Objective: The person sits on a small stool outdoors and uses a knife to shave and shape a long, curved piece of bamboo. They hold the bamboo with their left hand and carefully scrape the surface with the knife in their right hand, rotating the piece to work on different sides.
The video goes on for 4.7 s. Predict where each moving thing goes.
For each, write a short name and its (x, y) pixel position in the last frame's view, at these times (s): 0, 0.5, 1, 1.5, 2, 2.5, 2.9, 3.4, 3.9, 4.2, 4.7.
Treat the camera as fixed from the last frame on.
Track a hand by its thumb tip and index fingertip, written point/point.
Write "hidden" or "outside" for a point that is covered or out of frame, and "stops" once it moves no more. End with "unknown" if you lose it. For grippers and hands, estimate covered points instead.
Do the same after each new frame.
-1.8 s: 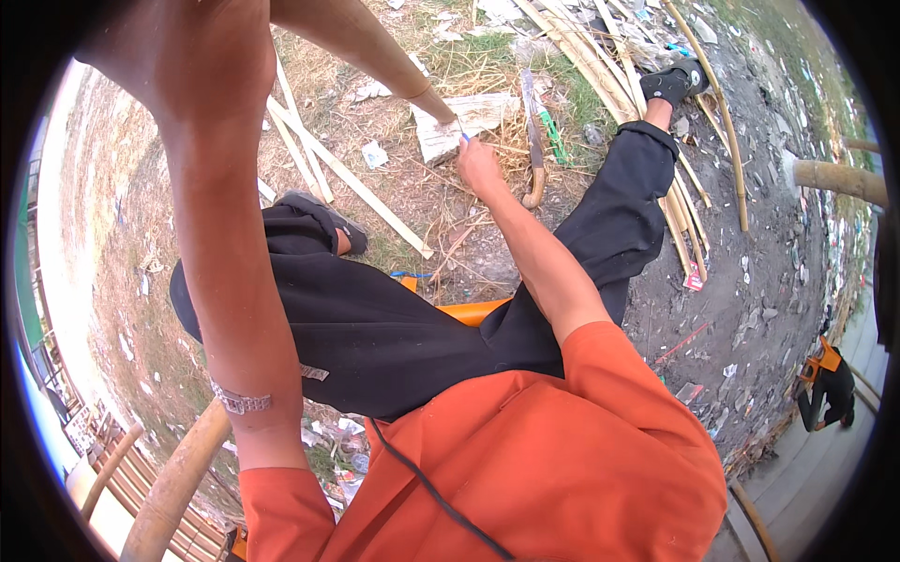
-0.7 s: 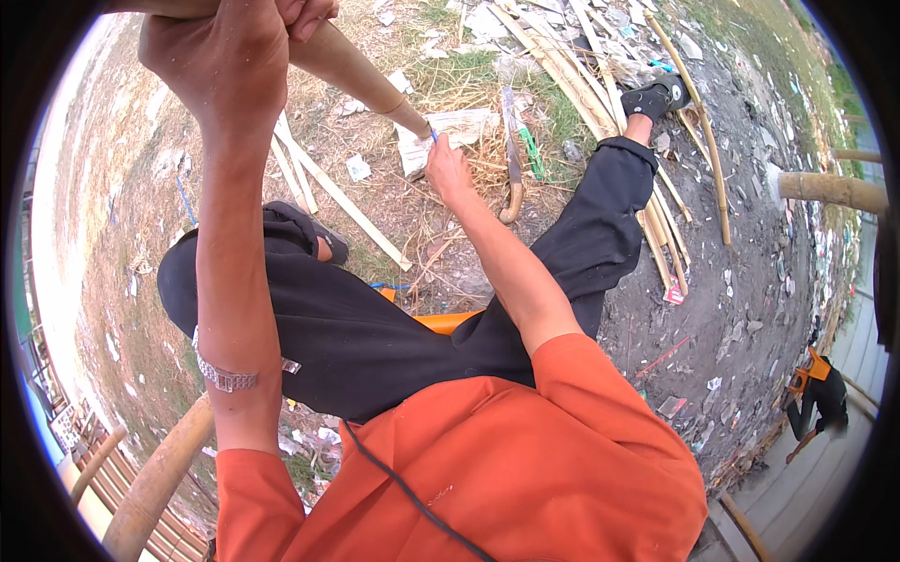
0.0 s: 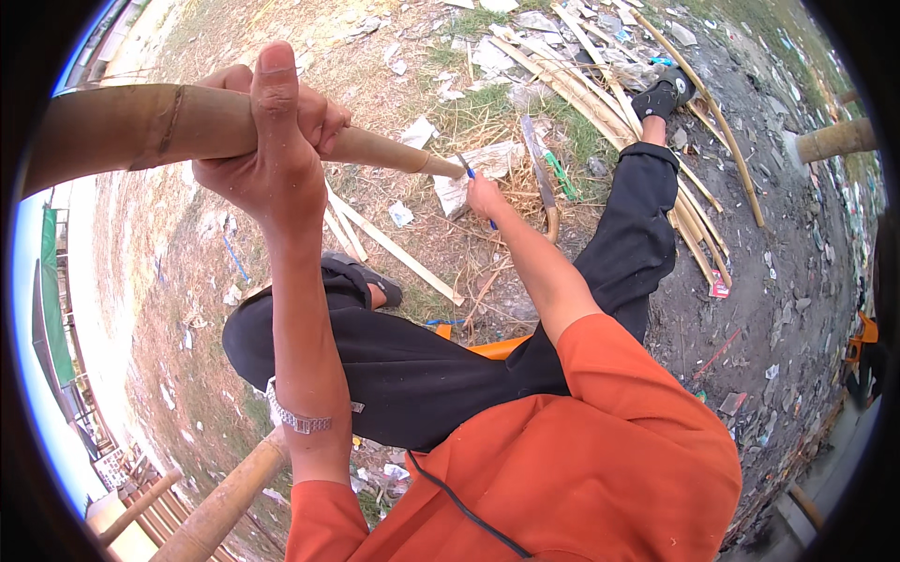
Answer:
long curved bamboo strip: (352, 145) (334, 164) (352, 167) (334, 162) (379, 165) (321, 182) (340, 175) (345, 182) (337, 177) (373, 176) (388, 182)
blue utility knife: (472, 177) (462, 182) (472, 183) (469, 184) (470, 181) (475, 186) (483, 196) (474, 191) (467, 189) (488, 208) (459, 184)
left hand: (272, 61)/(263, 108) (253, 110)/(239, 146) (275, 114)/(252, 152) (256, 106)/(242, 141) (302, 107)/(269, 142) (236, 137)/(227, 181) (247, 138)/(231, 168) (254, 160)/(233, 182) (261, 140)/(235, 174) (301, 126)/(268, 165) (307, 126)/(275, 163)
right hand: (467, 185)/(468, 187) (463, 188)/(469, 187) (478, 195)/(480, 191) (472, 189)/(477, 191) (472, 187)/(476, 188) (477, 192)/(484, 194) (477, 198)/(481, 206) (472, 201)/(479, 199) (475, 208)/(477, 201) (483, 221)/(488, 217) (459, 193)/(465, 192)

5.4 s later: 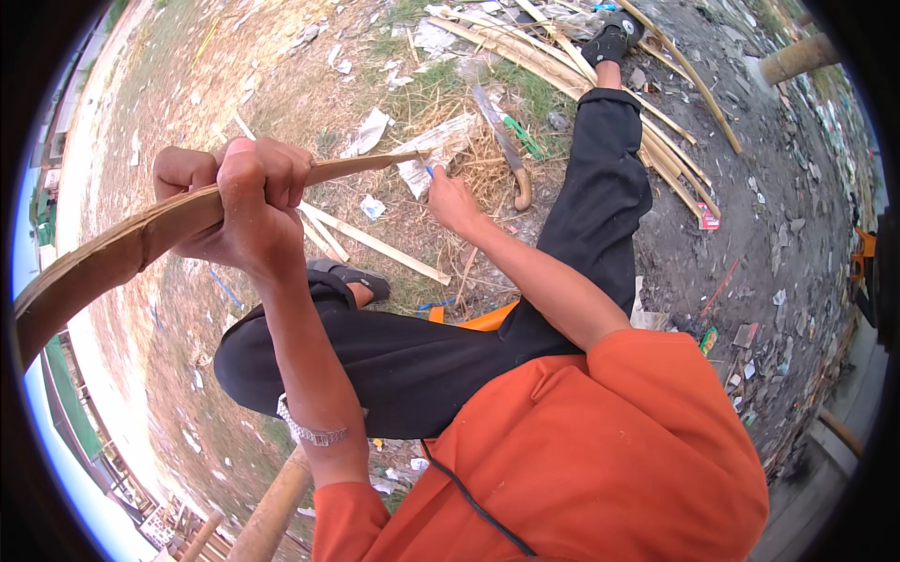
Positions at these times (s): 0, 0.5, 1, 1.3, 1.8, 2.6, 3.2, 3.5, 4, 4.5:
long curved bamboo strip: (319, 171) (301, 164) (278, 167) (275, 165) (301, 157) (270, 172) (268, 166) (258, 174) (243, 178) (252, 177)
blue utility knife: (430, 171) (416, 164) (444, 164) (426, 164) (429, 153) (511, 219) stops
machete with wooden handle: (506, 146) (506, 146) (506, 146) (506, 146) (506, 146) (507, 146) (508, 104) (453, 183) (456, 181) (461, 186)
left hand: (242, 136)/(219, 183) (211, 118)/(219, 170) (190, 134)/(190, 175) (182, 132)/(185, 169) (208, 116)/(206, 165) (188, 140)/(188, 179) (190, 125)/(185, 164) (179, 143)/(180, 176) (167, 155)/(175, 187) (178, 152)/(172, 186)
right hand: (436, 189)/(443, 184) (418, 176)/(427, 175) (445, 178)/(450, 178) (429, 175)/(436, 176) (437, 167)/(437, 165) (510, 177)/(527, 171) (497, 157)/(509, 165) (466, 216)/(485, 219) (476, 212)/(488, 218) (482, 224)/(492, 232)

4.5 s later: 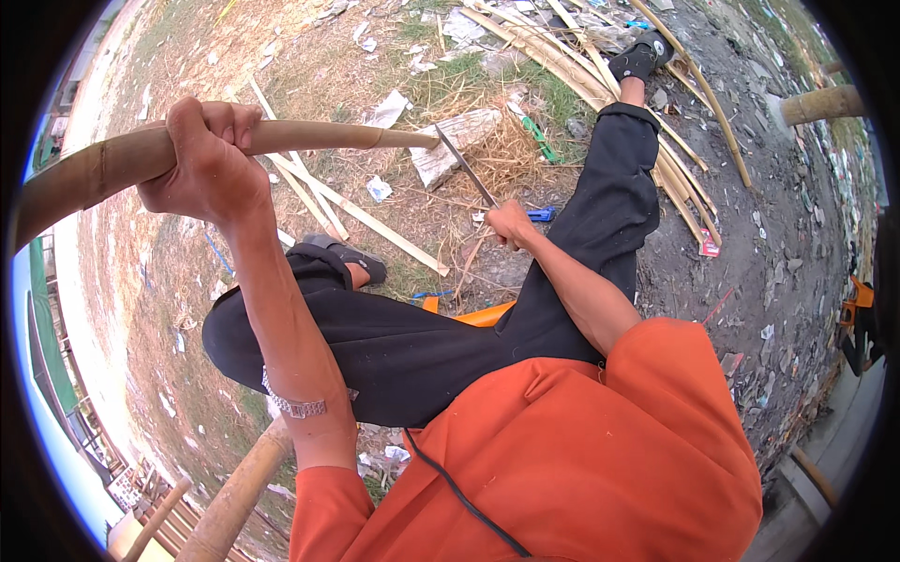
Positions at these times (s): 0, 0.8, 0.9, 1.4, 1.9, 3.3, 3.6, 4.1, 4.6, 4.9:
long curved bamboo strip: (274, 135) (283, 138) (282, 135) (284, 141) (279, 143) (289, 132) stops
machete with wooden handle: (472, 177) (467, 148) (467, 187) (459, 181) (470, 184) (449, 188) (463, 119) (461, 115) (459, 114) (461, 139)
left hand: (199, 98)/(187, 133) (212, 95)/(188, 134) (212, 89)/(192, 129) (210, 89)/(205, 119) (208, 86)/(207, 116) (203, 32)/(205, 54) (199, 31)/(199, 55) (202, 38)/(204, 61) (205, 49)/(206, 71) (213, 41)/(211, 63)
right hand: (488, 218)/(497, 228) (475, 196)/(483, 206) (485, 221)/(492, 228) (473, 217)/(482, 229) (485, 216)/(494, 224) (467, 214)/(473, 222) (460, 190)/(466, 199) (467, 189)/(475, 199) (467, 189)/(475, 197) (482, 192)/(486, 196)

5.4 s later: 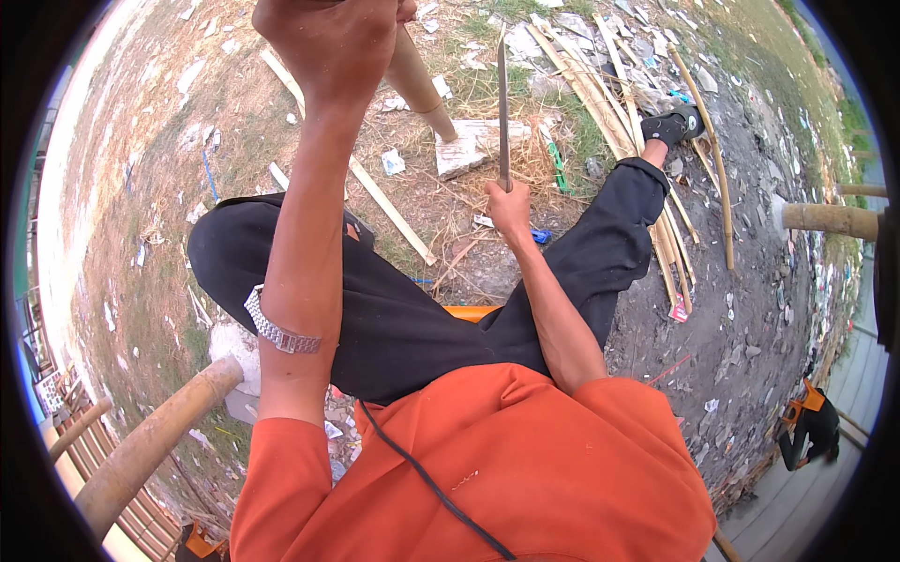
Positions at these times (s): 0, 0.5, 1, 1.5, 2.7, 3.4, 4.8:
long curved bamboo strip: (408, 70) (411, 71) (401, 64) (397, 65) (389, 64) (366, 81) (387, 57)
blue utility knife: (537, 235) (537, 235) (537, 235) (537, 235) (537, 235) (537, 235) (475, 152)
machete with wooden handle: (503, 126) (497, 127) (493, 128) (486, 119) (472, 186) (522, 170) (527, 171)
left hand: outside outside outside outside outside (302, 19)/(266, 42) outside/(309, 16)
right hand: (489, 187)/(494, 196) (486, 187)/(489, 197) (478, 189)/(484, 197) (473, 187)/(479, 200) (467, 229)/(472, 238) (524, 225)/(532, 204) (457, 167)/(464, 172)

